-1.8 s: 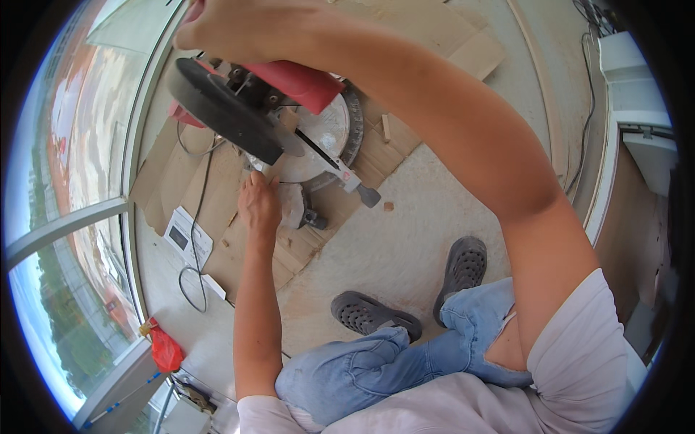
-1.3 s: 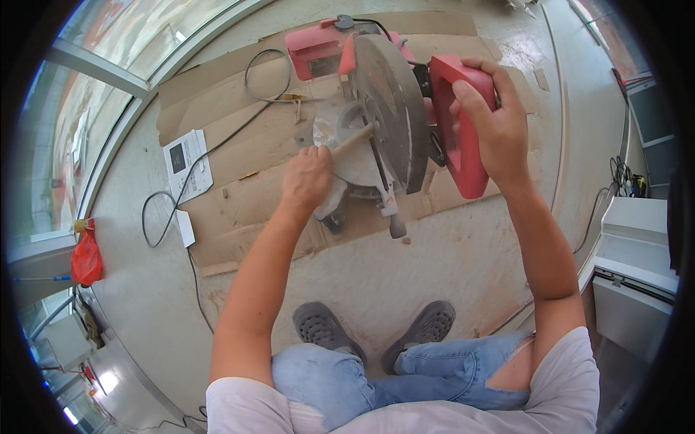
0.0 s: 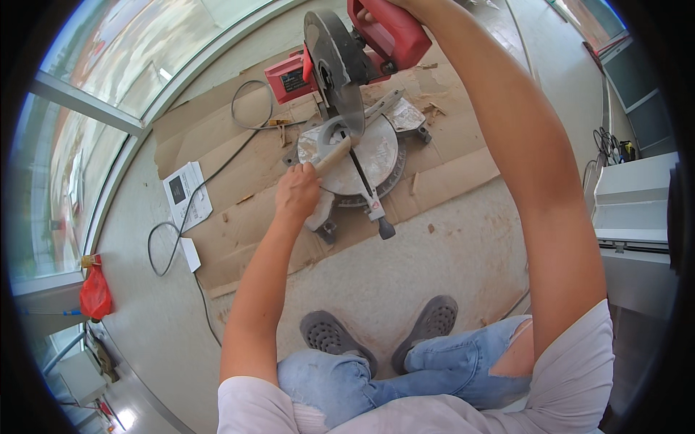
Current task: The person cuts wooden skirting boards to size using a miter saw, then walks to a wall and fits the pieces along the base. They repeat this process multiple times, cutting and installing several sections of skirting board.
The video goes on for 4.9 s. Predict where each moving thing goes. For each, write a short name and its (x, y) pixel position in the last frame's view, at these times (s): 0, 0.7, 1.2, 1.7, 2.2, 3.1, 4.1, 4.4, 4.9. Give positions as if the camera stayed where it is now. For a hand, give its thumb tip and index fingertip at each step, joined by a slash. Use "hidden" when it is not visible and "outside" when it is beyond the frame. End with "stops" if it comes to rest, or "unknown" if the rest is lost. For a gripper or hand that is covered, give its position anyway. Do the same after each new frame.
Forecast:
red miter saw: (342, 67) (339, 59) (345, 57) (337, 58) (337, 58) (327, 63) (269, 82) (269, 83) (274, 89)
longer wooden skirting piece: (329, 159) (358, 175) (349, 147) (343, 147) (336, 151) (338, 151) (333, 133) (331, 131) (334, 151)
short mitered skirting piece: hidden (389, 147) (389, 147) (389, 147) (392, 158) (445, 242) stops
left hand: (322, 179)/(313, 174) (327, 188)/(325, 184) (334, 172)/(327, 164) (327, 172)/(315, 168) (315, 182)/(308, 174) (322, 172)/(311, 172) (323, 156)/(312, 158) (324, 155)/(312, 157) (312, 171)/(301, 170)
right hand: outside outside outside (422, 51)/(425, 61) (400, 171)/(400, 157) (373, 237)/(372, 232) (423, 150)/(417, 138) (419, 146)/(411, 121) (410, 198)/(418, 188)

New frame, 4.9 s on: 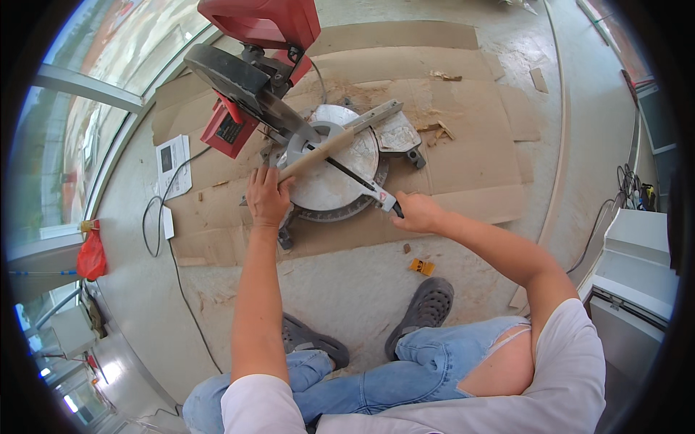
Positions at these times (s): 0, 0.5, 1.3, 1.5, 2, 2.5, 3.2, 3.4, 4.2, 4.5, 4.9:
red miter saw: (255, 87) (260, 86) (273, 90) (286, 101) (288, 104) (293, 108) (293, 114) (301, 117) (333, 141) (325, 136) (264, 103)
longer wooden skirting piece: (315, 157) (316, 158) (309, 164) (304, 167) (306, 165) (303, 168) (302, 168) (303, 167) (298, 170) (298, 171) (289, 222)
left hand: (290, 177)/(278, 175) (291, 180)/(280, 177) (291, 182)/(281, 178) (295, 182)/(283, 176) (295, 181)/(283, 175) (294, 180)/(283, 176) (291, 181)/(281, 177) (292, 181)/(282, 176) (295, 182)/(284, 175) (291, 183)/(281, 175) (280, 232)/(280, 221)
right hand: (394, 215)/(405, 205) (416, 143)/(421, 148) (217, 14)/(226, 3) (230, 16)/(251, 11) (231, 18)/(253, 15) (247, 19)/(267, 19) (254, 29)/(276, 24) (276, 34)/(291, 23) (402, 139)/(404, 111) (382, 123)/(382, 96) (235, 17)/(242, 8)

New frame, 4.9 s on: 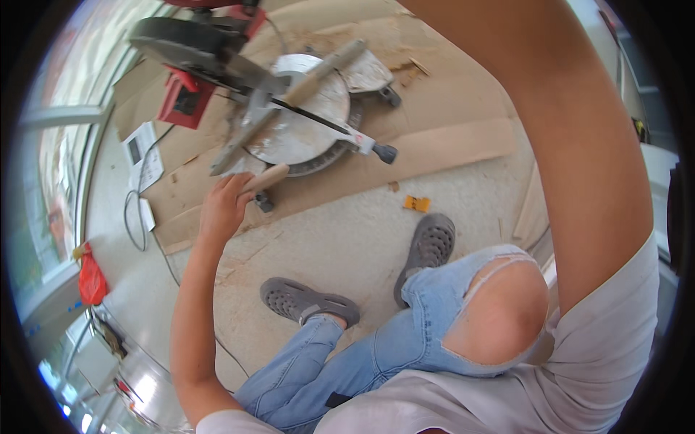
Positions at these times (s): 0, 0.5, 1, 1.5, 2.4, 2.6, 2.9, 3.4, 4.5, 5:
red miter saw: (212, 60) (198, 48) (195, 60) (245, 88) (245, 88) (245, 88) (245, 88) hidden hidden hidden
longer wooden skirting piece: (262, 180) (409, 222) (391, 245) (361, 280) hidden hidden hidden hidden hidden hidden
short mitered skirting piece: (416, 203) (416, 203) hidden hidden (584, 359) (613, 338) (615, 350) (576, 393) (599, 368) (591, 382)
left hand: (254, 193)/(252, 181) (405, 213)/(409, 207) (403, 216)/(409, 210) (351, 291)/(357, 269) unknown

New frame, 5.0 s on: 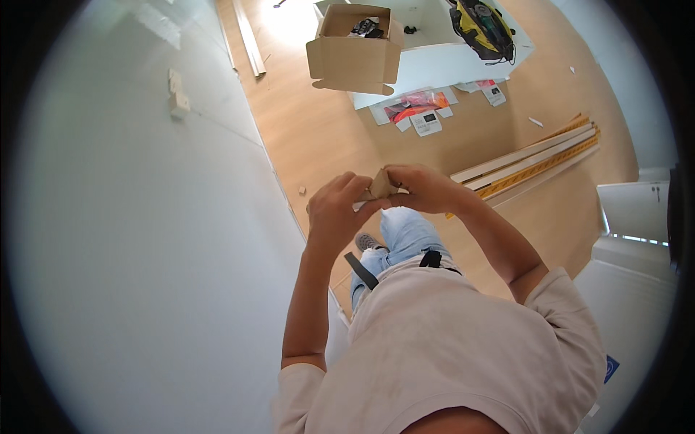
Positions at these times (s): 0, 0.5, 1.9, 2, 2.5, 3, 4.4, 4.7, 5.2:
longer wooden skirting piece: (362, 197) (265, 53) outside outside outside outside outside outside outside
short mitered skirting piece: (381, 183) (278, 41) outside outside outside outside outside outside outside
left hand: (385, 202)/(368, 188) (266, 37)/(271, 50) outside outside outside outside outside outside outside
right hand: (386, 202)/(388, 190) (278, 46)/(284, 49) outside outside outside outside outside outside outside

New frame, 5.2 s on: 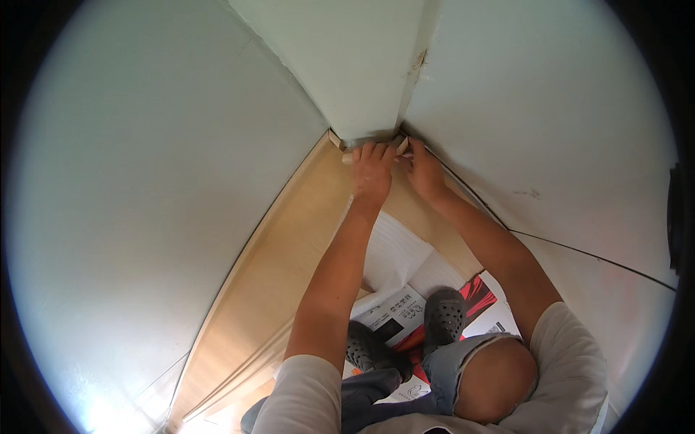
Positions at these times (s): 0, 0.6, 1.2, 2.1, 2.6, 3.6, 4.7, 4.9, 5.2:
longer wooden skirting piece: (367, 155) (370, 145) (367, 142) (365, 143) (363, 143) (362, 143) (370, 142) stops
short mitered skirting piece: (402, 146) (402, 137) (398, 132) (398, 132) (396, 132) (394, 133) (404, 132) stops
left hand: (386, 158)/(393, 144) (359, 157)/(342, 151) (349, 151)/(341, 154) (348, 151)/(337, 157) (337, 152)/(335, 154) (339, 153)/(334, 158) (342, 153)/(342, 156) stops
right hand: (397, 157)/(408, 138) (398, 151)/(410, 130) (397, 146)/(406, 132) (397, 142)/(407, 133) (396, 142)/(401, 135) (394, 149)/(400, 148) (398, 145)/(408, 130) stops

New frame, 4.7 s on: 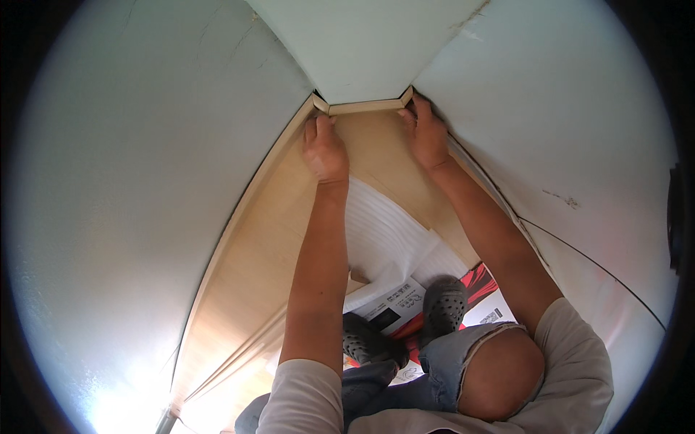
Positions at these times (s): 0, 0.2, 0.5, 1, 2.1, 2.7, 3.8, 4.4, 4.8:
longer wooden skirting piece: (365, 106) (365, 106) (368, 107) (366, 107) (365, 105) (364, 107) (360, 108) (351, 107) (348, 107)
short mitered skirting piece: (407, 95) (406, 95) (410, 96) (408, 96) (408, 96) (406, 97) (403, 97) (393, 96) (390, 95)
short mitered skirting piece: (321, 105) (321, 105) (323, 105) (322, 105) (321, 102) (319, 103) (316, 105) (308, 110) (304, 108)
left hand: (330, 120)/(329, 124) (330, 122)/(331, 123) (334, 120)/(332, 123) (332, 118)/(328, 120) (329, 117)/(323, 103) (325, 119)/(320, 101) (320, 120)/(314, 103) (317, 120)/(304, 101) (323, 119)/(304, 102)

